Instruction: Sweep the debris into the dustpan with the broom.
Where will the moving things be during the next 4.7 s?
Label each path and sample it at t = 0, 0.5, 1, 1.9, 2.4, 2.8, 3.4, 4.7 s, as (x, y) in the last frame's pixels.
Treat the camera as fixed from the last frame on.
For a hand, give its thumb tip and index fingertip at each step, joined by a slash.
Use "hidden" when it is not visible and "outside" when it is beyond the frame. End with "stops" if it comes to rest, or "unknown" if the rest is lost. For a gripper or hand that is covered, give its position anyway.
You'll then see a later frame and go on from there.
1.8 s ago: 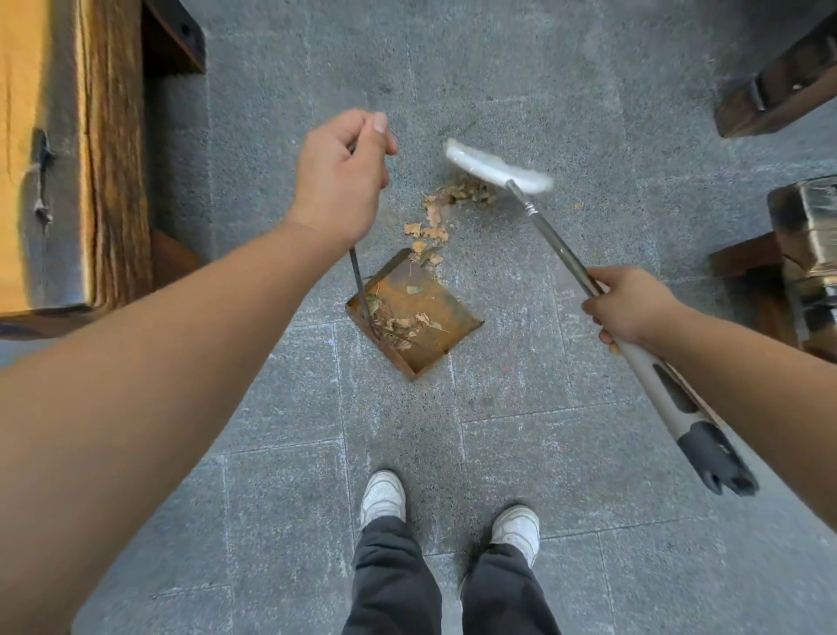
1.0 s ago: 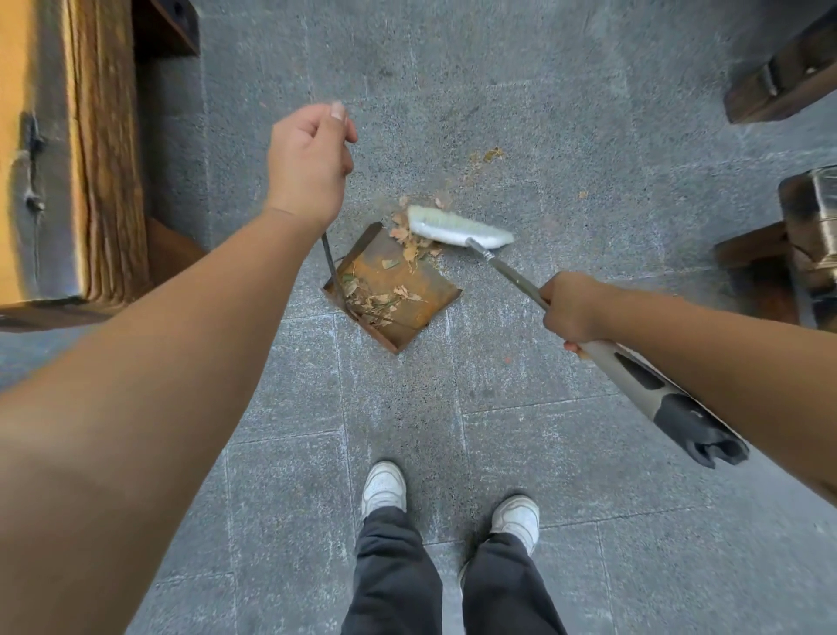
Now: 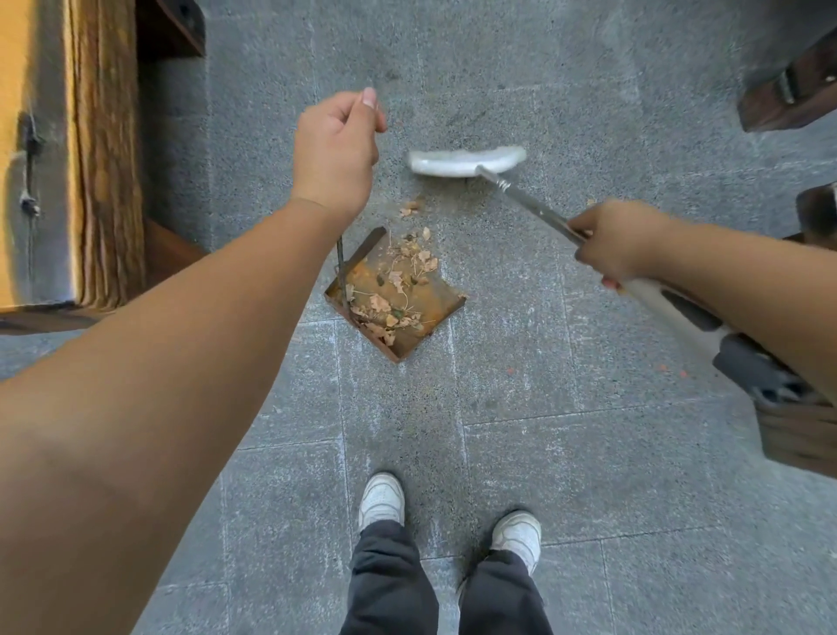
white-headed broom with grey handle: (552, 219) (550, 231) (542, 329) (538, 291) (566, 307) (515, 325) (570, 319) (525, 315)
rusty long-handled metal dustpan: (394, 295) (387, 290) (393, 288) (388, 298) (393, 303) (398, 305) (381, 311) (305, 362)
pile of dry leaf debris: (394, 288) (394, 288) (398, 311) (389, 317) (389, 317) (389, 317) (385, 332) (310, 381)
left hand: (366, 95)/(383, 132) (351, 90)/(368, 130) (375, 71)/(392, 110) (369, 80)/(386, 123) (390, 87)/(405, 126) (380, 92)/(399, 132) (349, 112)/(364, 149) (194, 127)/(214, 166)
right hand: (589, 248)/(573, 249) (583, 258)/(571, 256) (612, 357)/(557, 334) (578, 325)/(554, 306) (625, 355)/(579, 317) (542, 361)/(526, 338) (625, 369)/(577, 327) (547, 351)/(540, 338)

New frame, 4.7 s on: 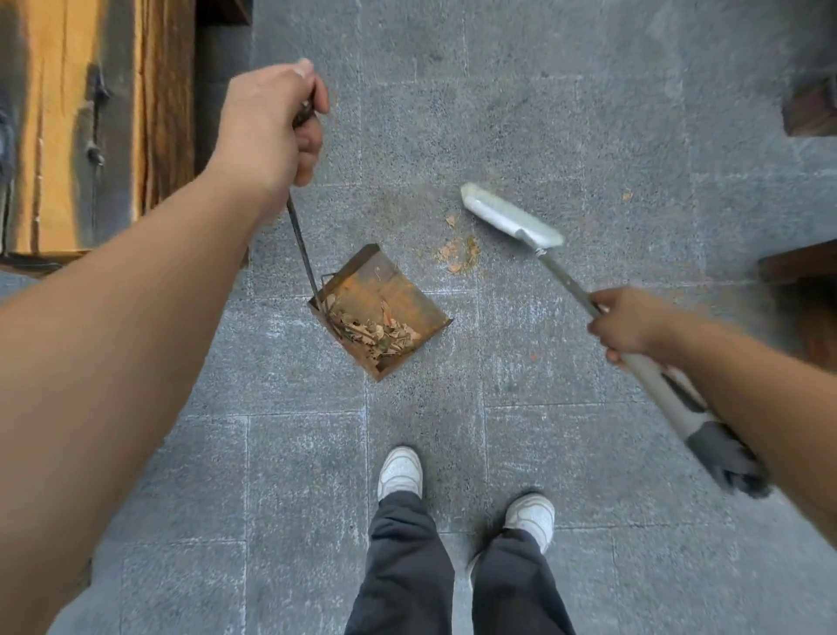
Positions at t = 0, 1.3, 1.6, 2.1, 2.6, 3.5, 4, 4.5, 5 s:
white-headed broom with grey handle: (575, 291) (521, 430) (586, 379) (549, 386) (566, 409) (574, 439) (534, 422) (556, 473) (532, 552)
rusty long-handled metal dustpan: (378, 312) (388, 334) (395, 347) (417, 402) (406, 401) (377, 444) (345, 459) (356, 455) (339, 483)
pile of dry leaf debris: (375, 334) (388, 355) (388, 355) (415, 414) (405, 421) (378, 443) (348, 457) stops
left hand: (303, 70)/(320, 110) (381, 121)/(393, 154) (340, 170)/(354, 203) (334, 262)/(348, 271) (370, 240)/(380, 261) (294, 302)/(306, 336) (312, 292)/(318, 321) (357, 289)/(363, 324) (323, 335)/(328, 373)
right hand: (597, 327)/(588, 315) (563, 488)/(515, 436) (618, 432)/(584, 390) (581, 439)/(561, 407) (611, 461)/(571, 424) (619, 501)/(579, 458) (567, 472)/(545, 456) (607, 541)/(560, 504) (598, 624)/(543, 610)

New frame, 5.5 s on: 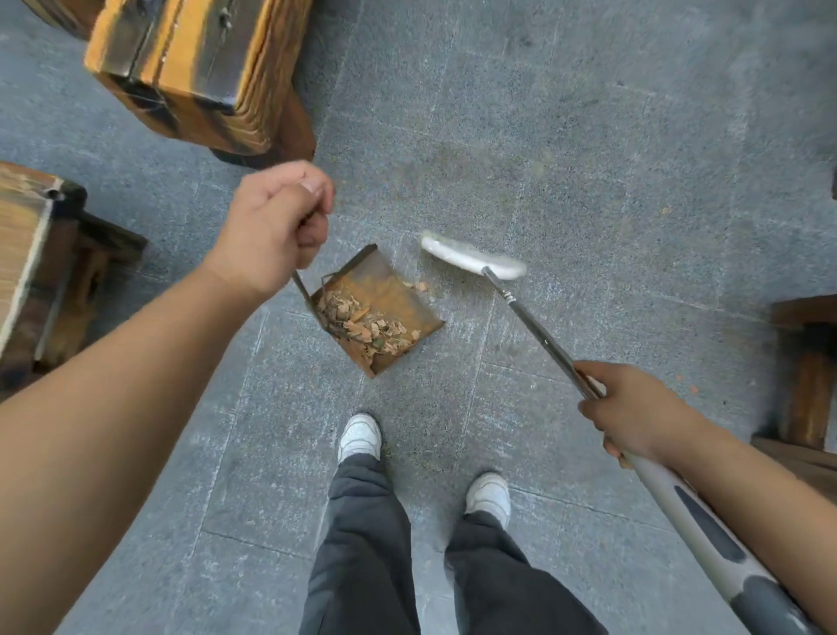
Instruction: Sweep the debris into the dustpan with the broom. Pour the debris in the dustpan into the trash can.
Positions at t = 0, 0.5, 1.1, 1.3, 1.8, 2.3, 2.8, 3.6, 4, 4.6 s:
white-headed broom with grey handle: (556, 352) (521, 382) (514, 409) (530, 409) (505, 430) (497, 407) (469, 506) (701, 2) outside outside
rusty long-handled metal dustpan: (375, 309) (377, 386) (341, 424) (335, 421) (348, 395) (341, 396) (301, 432) (595, 14) outside outside
pile of dry leaf debris: (369, 327) (370, 392) (340, 428) (339, 425) (343, 408) (343, 408) (307, 435) (572, 77) outside outside
left hand: (320, 186)/(324, 207) (284, 280)/(295, 295) (249, 318)/(261, 337) (260, 308)/(270, 328) (313, 255)/(325, 261) (326, 256)/(332, 280) (256, 299)/(264, 310) outside unknown
right hand: (590, 402)/(562, 375) (567, 425)/(536, 406) (567, 474)/(532, 428) (564, 456)/(534, 422) (530, 465)/(504, 431) (520, 453)/(498, 416) (506, 573)/(473, 533) (749, 94)/(708, 123) outside outside

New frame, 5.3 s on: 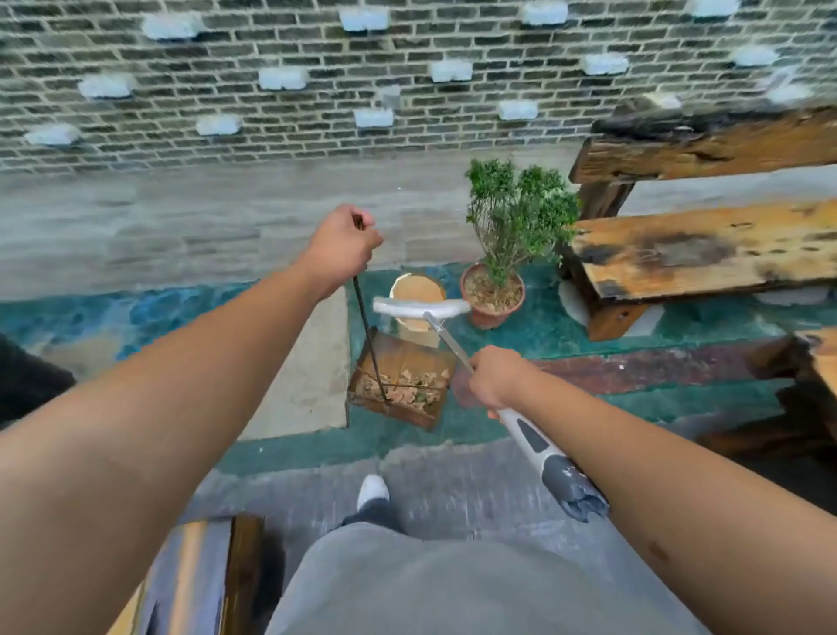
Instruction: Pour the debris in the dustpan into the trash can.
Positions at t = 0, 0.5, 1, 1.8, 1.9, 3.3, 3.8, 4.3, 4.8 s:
white-headed broom with grey handle: (460, 354) (447, 257) (456, 237) (466, 244) (471, 246) (464, 233) (441, 233) (458, 226) (466, 246)
rusty long-handled metal dustpan: (403, 380) (393, 236) (409, 205) (405, 197) (399, 195) (404, 197) (403, 198) (407, 190) (405, 186)
pile of dry leaf debris: (403, 389) (391, 246) (404, 219) (396, 212) (393, 210) (407, 223) (405, 218) (414, 208) (425, 222)
left hand: (375, 236)/(372, 225) (400, 136)/(405, 143) (417, 116)/(421, 124) (427, 125)/(427, 136) (426, 125)/(426, 137) (430, 136)/(429, 144) stops
right hand: (475, 385)/(474, 389) (468, 284)/(462, 286) (482, 258)/(471, 256) (487, 262)/(479, 262) (491, 264)/(484, 266) (481, 255)/(474, 258) (461, 254)/(457, 258) (479, 244)/(474, 249) (486, 264)/(478, 265)

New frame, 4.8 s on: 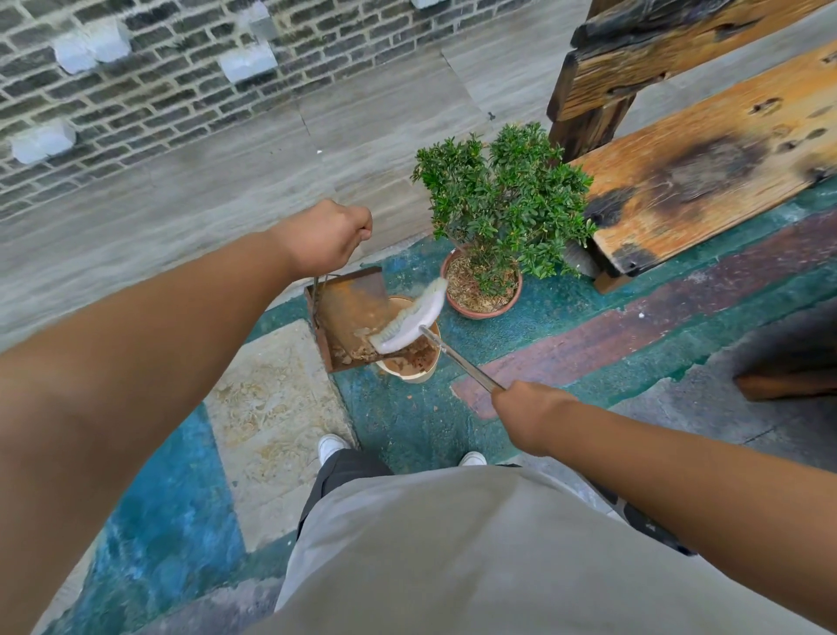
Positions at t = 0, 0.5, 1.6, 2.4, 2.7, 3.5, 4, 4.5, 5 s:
white-headed broom with grey handle: (475, 372) (494, 360) (450, 351) (447, 345) (458, 368) (457, 340) (491, 381) (482, 366) (495, 366)
rusty long-handled metal dustpan: (354, 319) (343, 329) (361, 334) (356, 326) (356, 319) (338, 329) (330, 346) (329, 338) (320, 338)
left hand: (362, 228)/(360, 233) (345, 229)/(342, 236) (348, 224)/(347, 226) (350, 223)/(348, 228) (357, 226)/(353, 231) (341, 228)/(339, 233) (325, 232)/(322, 237) stops
right hand: (519, 412)/(501, 396) (534, 391)/(524, 386) (497, 389)/(483, 379) (497, 379)/(481, 371) (516, 394)/(498, 385) (500, 365)/(478, 359) (548, 409)/(525, 401) (527, 398)/(499, 380) (533, 407)/(524, 396)

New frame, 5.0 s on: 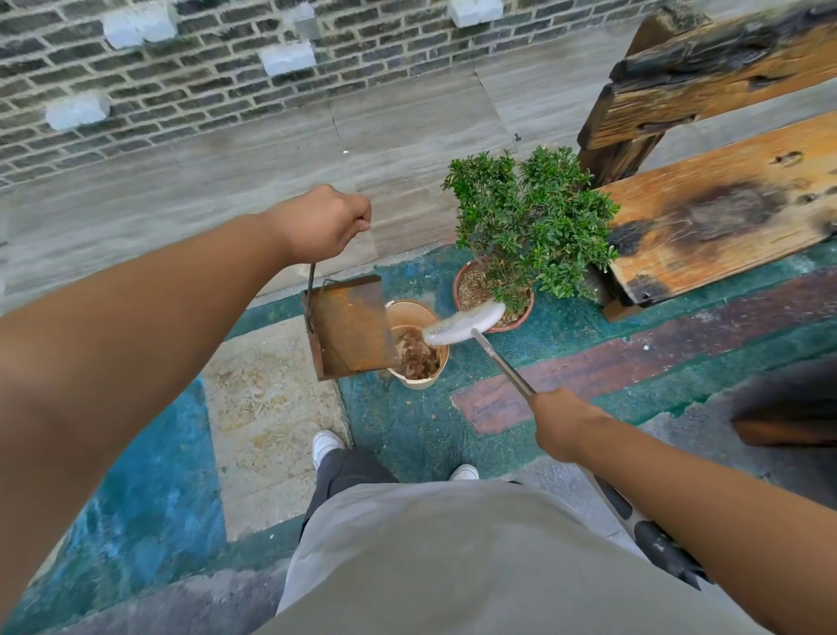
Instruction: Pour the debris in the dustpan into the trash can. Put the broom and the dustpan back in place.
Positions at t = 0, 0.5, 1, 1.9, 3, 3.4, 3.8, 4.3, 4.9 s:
white-headed broom with grey handle: (514, 376) (499, 380) (493, 387) (496, 365) (509, 372) (465, 382) (468, 376) (439, 430) outside
rusty long-handled metal dustpan: (349, 327) (356, 330) (359, 337) (370, 339) (389, 354) (384, 332) (328, 309) (276, 305) outside
left hand: (363, 221)/(358, 228) (353, 209)/(351, 216) (358, 203)/(356, 208) (343, 210)/(342, 215) (375, 217)/(373, 223) (377, 219)/(374, 223) (326, 201)/(326, 205) (345, 213)/(348, 223) (688, 632)/outside
right hand: (549, 419)/(539, 408) (532, 418)/(521, 408) (520, 419)/(512, 422) (521, 396)/(512, 397) (545, 395)/(528, 400) (512, 428)/(500, 419) (500, 422)/(495, 415) (444, 469)/(434, 464) outside

